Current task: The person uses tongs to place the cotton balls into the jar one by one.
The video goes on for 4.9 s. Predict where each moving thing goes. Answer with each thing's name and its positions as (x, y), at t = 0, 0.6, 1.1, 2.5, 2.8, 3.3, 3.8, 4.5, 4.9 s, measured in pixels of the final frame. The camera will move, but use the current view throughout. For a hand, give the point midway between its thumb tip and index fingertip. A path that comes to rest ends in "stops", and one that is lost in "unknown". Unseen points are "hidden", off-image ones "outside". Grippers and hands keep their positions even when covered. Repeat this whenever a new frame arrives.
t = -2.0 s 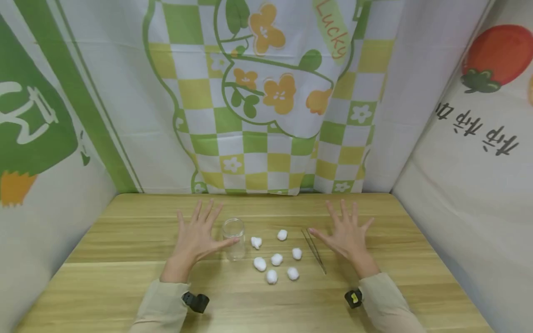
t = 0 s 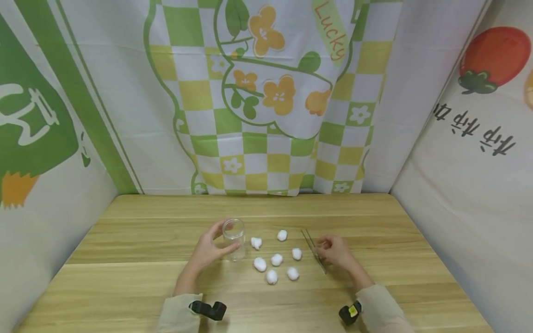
right hand: (307, 245) (306, 250) (306, 252) (309, 249) (310, 246) (307, 248) (307, 252) stops

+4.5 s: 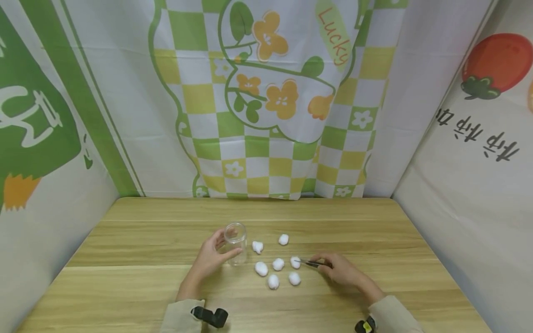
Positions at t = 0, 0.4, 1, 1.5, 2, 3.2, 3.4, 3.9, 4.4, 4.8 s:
metal tongs: (314, 263) (314, 259) (311, 249) (305, 242) (300, 236) (282, 225) (277, 226) (269, 225) (262, 228) (261, 233)
white cotton ball: (295, 263) (296, 260) (292, 249) (285, 241) (280, 235) (260, 225) (256, 226) (247, 225) (240, 228) (240, 231)
right hand: (306, 261) (307, 257) (305, 248) (298, 240) (293, 235) (277, 225) (272, 226) (263, 225) (256, 228) (256, 232)

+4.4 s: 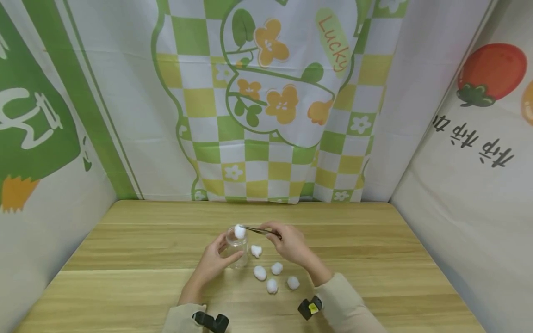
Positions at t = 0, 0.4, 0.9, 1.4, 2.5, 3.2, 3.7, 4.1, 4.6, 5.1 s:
metal tongs: (261, 231) (261, 236) (269, 239) (278, 241) (291, 243) (297, 242) (298, 242) (299, 242) stops
white cotton ball: (240, 231) (240, 234) (238, 252) stops
right hand: (255, 231) (256, 235) (264, 238) (273, 240) (286, 243) (290, 241) (292, 241) (292, 241) (294, 243) (291, 246)

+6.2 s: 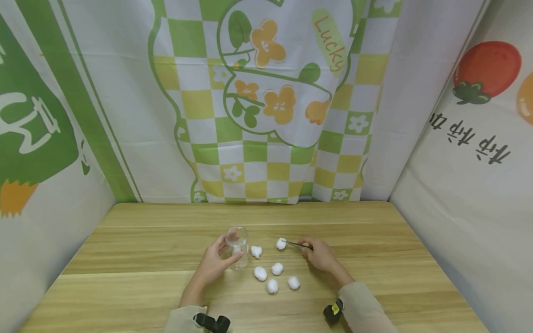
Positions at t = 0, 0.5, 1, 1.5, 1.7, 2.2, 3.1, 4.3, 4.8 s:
metal tongs: (297, 244) (298, 243) (298, 242) (297, 241) (297, 241) (291, 239) (284, 237) (261, 239) (260, 240)
white cotton ball: (281, 243) (281, 241) (281, 240) (280, 237) (278, 236) (272, 233) (264, 231) (240, 233) (240, 235)
right hand: (292, 245) (293, 243) (293, 242) (292, 242) (291, 241) (286, 239) (279, 237) (257, 240) (256, 241)

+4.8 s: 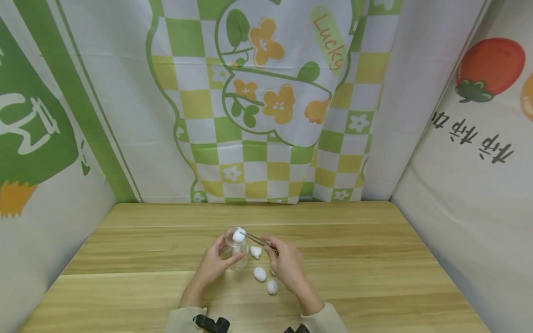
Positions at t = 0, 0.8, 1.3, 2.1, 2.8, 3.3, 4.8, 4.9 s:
metal tongs: (259, 240) (263, 237) (267, 237) (268, 240) (265, 245) (267, 250) (266, 255) (266, 255)
white cotton ball: (239, 235) (243, 261) stops
right hand: (255, 241) (259, 239) (263, 238) (264, 241) (263, 246) (265, 250) (264, 256) (264, 256)

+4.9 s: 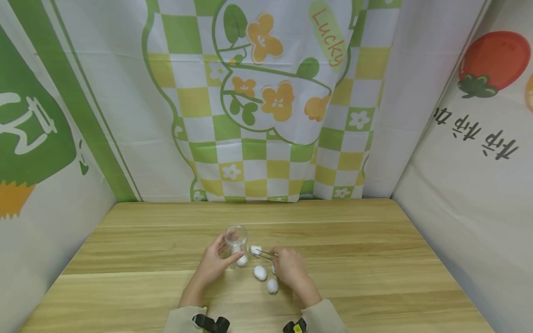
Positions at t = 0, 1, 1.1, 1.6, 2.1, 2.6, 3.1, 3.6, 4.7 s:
metal tongs: (266, 254) (266, 253) (267, 252) (270, 248) (272, 242) (274, 238) (274, 234) (273, 233) (260, 241)
lumpy white cotton ball: (256, 251) (256, 250) (257, 249) (258, 245) (258, 236) (260, 231) (259, 226) (256, 225) (241, 233)
right hand: (264, 255) (266, 253) (267, 252) (268, 249) (270, 243) (272, 239) (272, 236) (270, 235) (257, 242)

